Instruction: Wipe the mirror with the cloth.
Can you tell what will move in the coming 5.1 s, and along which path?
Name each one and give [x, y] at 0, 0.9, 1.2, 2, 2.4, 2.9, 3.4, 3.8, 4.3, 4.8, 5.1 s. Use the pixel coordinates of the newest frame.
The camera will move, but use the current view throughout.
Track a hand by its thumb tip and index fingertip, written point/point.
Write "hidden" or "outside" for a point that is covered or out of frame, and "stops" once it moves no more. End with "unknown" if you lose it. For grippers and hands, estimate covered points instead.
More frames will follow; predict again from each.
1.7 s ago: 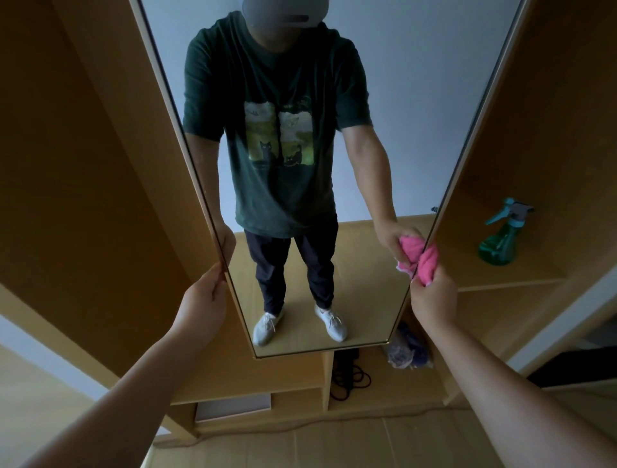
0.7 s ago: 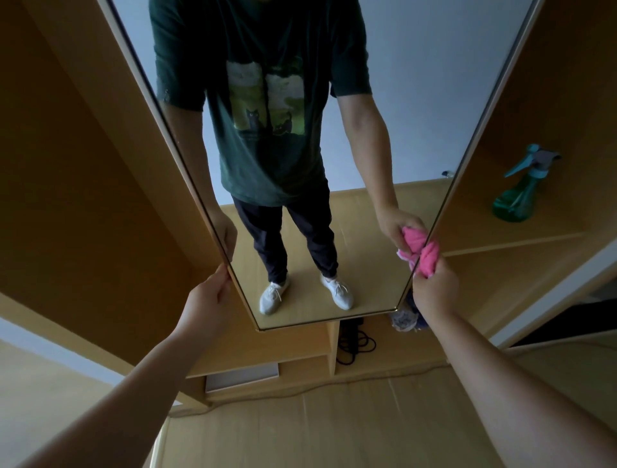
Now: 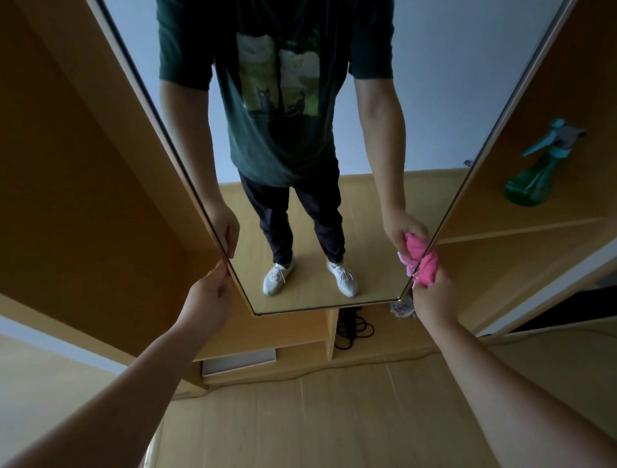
pink cloth: [427, 268] [412, 294] [399, 304] outside hidden hidden hidden hidden hidden hidden hidden
left hand: [224, 280]/[230, 261] [234, 298]/[236, 268] [219, 292]/[228, 264] outside unknown
right hand: [420, 282]/[415, 277] [412, 308]/[409, 299] [411, 316]/[398, 297] outside unknown

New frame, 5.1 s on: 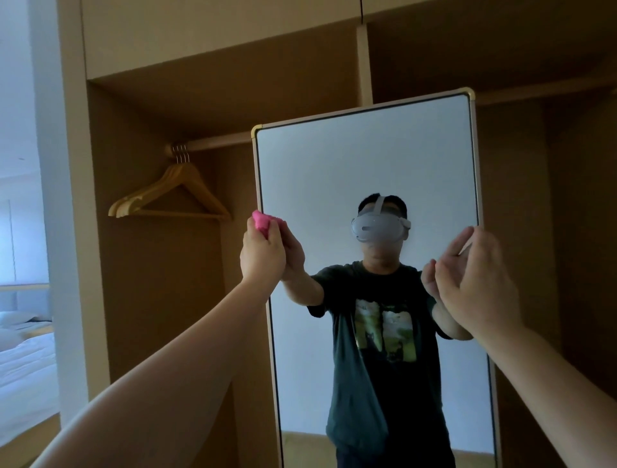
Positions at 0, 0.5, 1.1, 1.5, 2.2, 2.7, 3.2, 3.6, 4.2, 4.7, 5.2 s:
pink cloth: [260, 221] [261, 237] [262, 258] [264, 276] [265, 318] [270, 346] [270, 381] [273, 406] [274, 440] [275, 466] outside
left hand: [269, 217]/[270, 216] [270, 234]/[272, 234] [270, 255]/[272, 255] [272, 275]/[273, 272] [275, 317]/[276, 311] [276, 346]/[278, 335] [277, 381]/[282, 365] [285, 406]/[276, 389] [284, 443]/[275, 423] outside/[277, 447] outside
right hand: [438, 259]/[468, 231] [436, 277]/[465, 248] [438, 312]/[462, 282] [440, 329]/[465, 299] [445, 370]/[467, 335] [454, 400]/[475, 359] [456, 428]/[472, 394] [460, 455]/[473, 424] outside/[482, 467] outside outside

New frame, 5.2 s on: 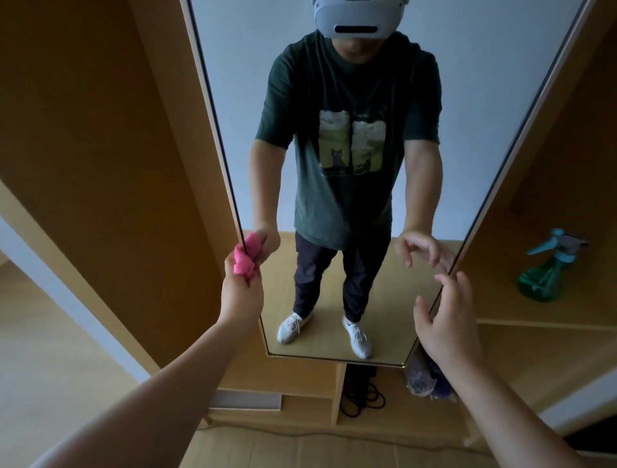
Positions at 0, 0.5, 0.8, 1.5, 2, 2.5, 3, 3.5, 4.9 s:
pink cloth: [243, 262] [248, 282] [251, 295] [255, 313] [261, 329] [264, 345] [274, 357] [299, 360] [369, 370]
left hand: [250, 272]/[242, 247] [255, 295]/[245, 267] [256, 308]/[250, 279] [261, 326]/[257, 300] [265, 342]/[260, 317] [267, 357]/[262, 333] [264, 352]/[289, 351] [285, 354]/[317, 351] [381, 372]/[348, 362]
right hand: [418, 300]/[436, 278] [413, 317]/[429, 295] [412, 327]/[426, 306] [424, 336]/[437, 310] [417, 344]/[433, 314] [417, 356]/[423, 324] [414, 357]/[420, 326] [413, 360]/[419, 328] [432, 365]/[420, 327]

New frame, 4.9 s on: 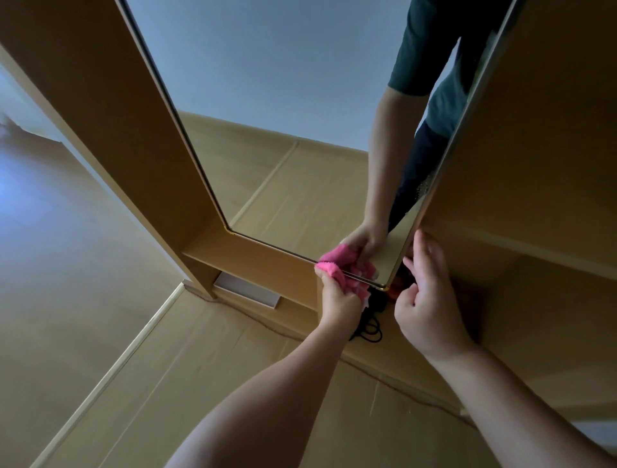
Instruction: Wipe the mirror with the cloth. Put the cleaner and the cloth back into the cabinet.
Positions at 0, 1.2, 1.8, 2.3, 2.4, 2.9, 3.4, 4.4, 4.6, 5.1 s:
pink cloth: [339, 279] [248, 215] hidden hidden hidden hidden hidden hidden hidden hidden
framed full-length mirror: [318, 125] [318, 125] [318, 125] outside outside outside outside hidden hidden hidden
left hand: [354, 285]/[317, 263] [246, 208]/[254, 179] unknown
right hand: [416, 289]/[417, 232] [289, 208]/[297, 131] unknown

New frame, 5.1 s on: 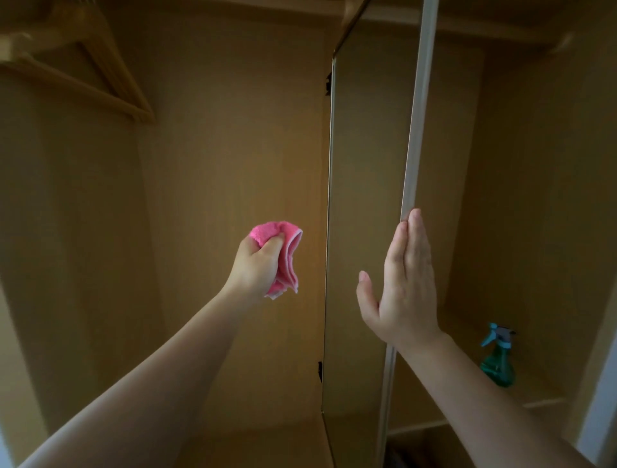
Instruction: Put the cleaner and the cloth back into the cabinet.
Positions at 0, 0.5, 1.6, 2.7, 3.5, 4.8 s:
pink cloth: [281, 256] [275, 255] [389, 290] [475, 330] [468, 350] outside
framed full-length mirror: [369, 232] [352, 227] [362, 293] stops
green spray bottle: [498, 357] [498, 357] [498, 357] [498, 357] [516, 345] outside
left hand: [280, 235]/[294, 257] [272, 238]/[283, 253] [388, 266]/[409, 278] [476, 321]/[466, 318] [466, 340]/[456, 333] outside
right hand: [363, 266]/[402, 217] [346, 252]/[375, 209] [477, 285]/[474, 259] [518, 340]/[512, 312] [500, 329]/[499, 323] [310, 451]/[308, 443]

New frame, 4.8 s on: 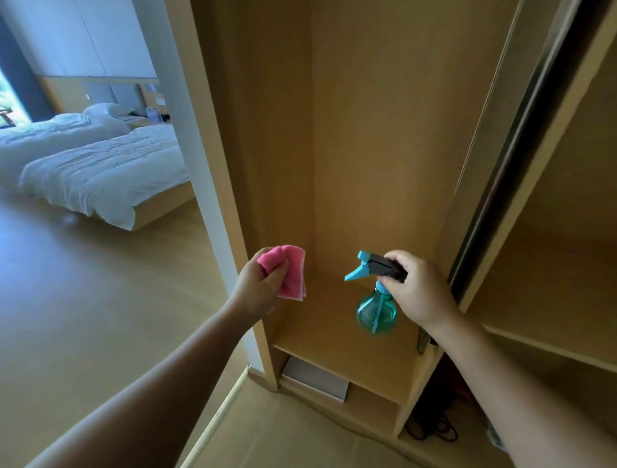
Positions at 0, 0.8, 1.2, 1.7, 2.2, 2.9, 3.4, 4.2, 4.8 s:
pink cloth: [286, 270] [283, 336] [297, 389] [316, 396] [322, 394] [316, 391] [313, 395] [314, 383] [319, 373]
green spray bottle: [377, 297] [334, 377] [339, 422] [362, 413] [363, 409] [370, 402] stops
left hand: [284, 262]/[286, 254] [283, 335]/[286, 330] [297, 389]/[301, 385] [317, 396]/[320, 394] [322, 395]/[325, 393] [315, 392]/[317, 389] [314, 397]/[314, 385] [305, 383]/[309, 378] [298, 374]/[302, 362]
right hand: [380, 276]/[380, 269] [327, 364]/[327, 357] [335, 414]/[333, 408] [359, 408]/[361, 400] [362, 408]/[368, 396] [361, 418]/[363, 404] [305, 406]/[308, 391] [317, 386]/[312, 389] [332, 387]/[332, 371]

